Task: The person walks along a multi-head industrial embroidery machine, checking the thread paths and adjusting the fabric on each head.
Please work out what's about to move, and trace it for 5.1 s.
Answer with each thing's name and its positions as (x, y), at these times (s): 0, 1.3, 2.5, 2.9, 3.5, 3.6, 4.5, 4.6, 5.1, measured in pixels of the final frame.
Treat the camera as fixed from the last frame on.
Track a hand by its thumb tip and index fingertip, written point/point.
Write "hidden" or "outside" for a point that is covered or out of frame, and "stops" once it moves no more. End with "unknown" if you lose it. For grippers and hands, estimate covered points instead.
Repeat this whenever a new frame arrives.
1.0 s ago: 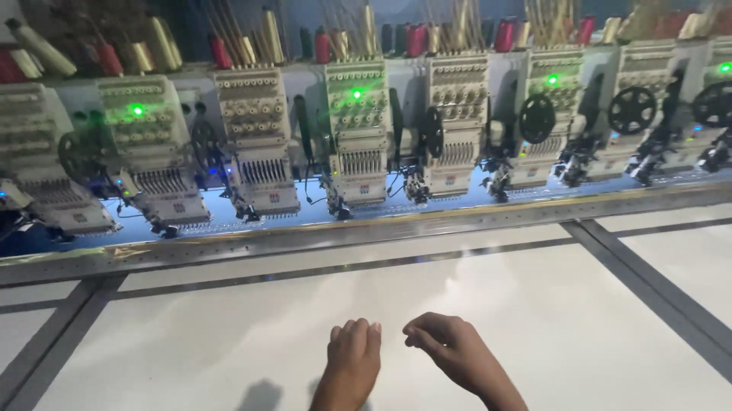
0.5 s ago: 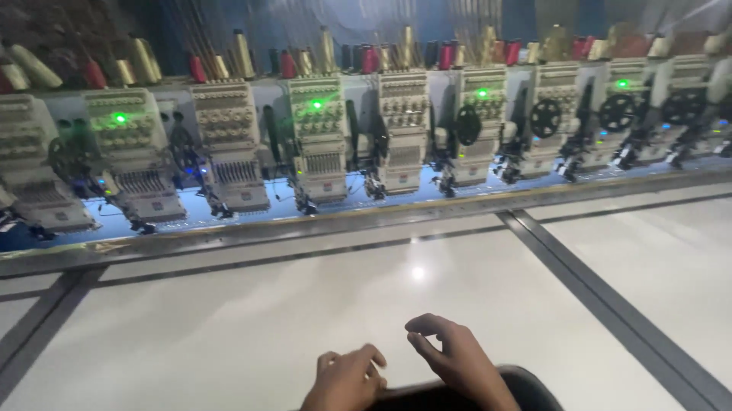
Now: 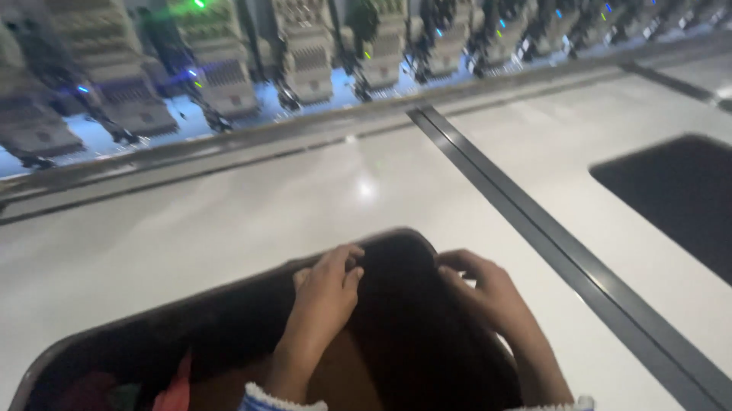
left hand: (358, 269)/(363, 254) outside outside outside outside outside outside outside outside
right hand: (443, 270)/(435, 262) outside outside outside outside outside outside outside outside

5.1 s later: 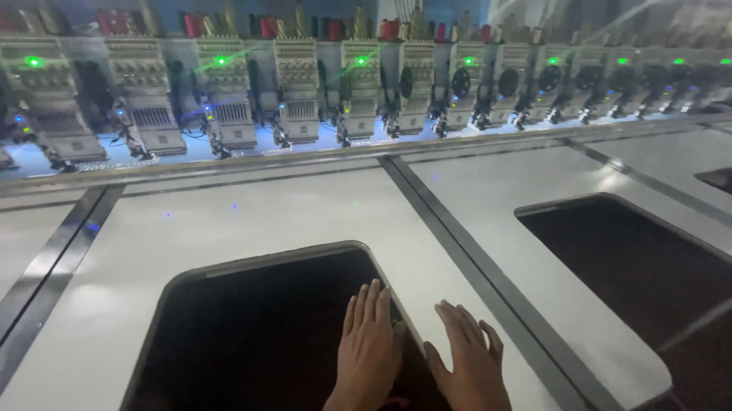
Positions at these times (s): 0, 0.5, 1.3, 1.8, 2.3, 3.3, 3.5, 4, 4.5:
left hand: (400, 322)/(387, 288) (592, 297)/(577, 267) outside outside outside outside outside outside outside
right hand: (429, 344)/(437, 307) (611, 315)/(619, 286) outside outside outside outside outside outside outside

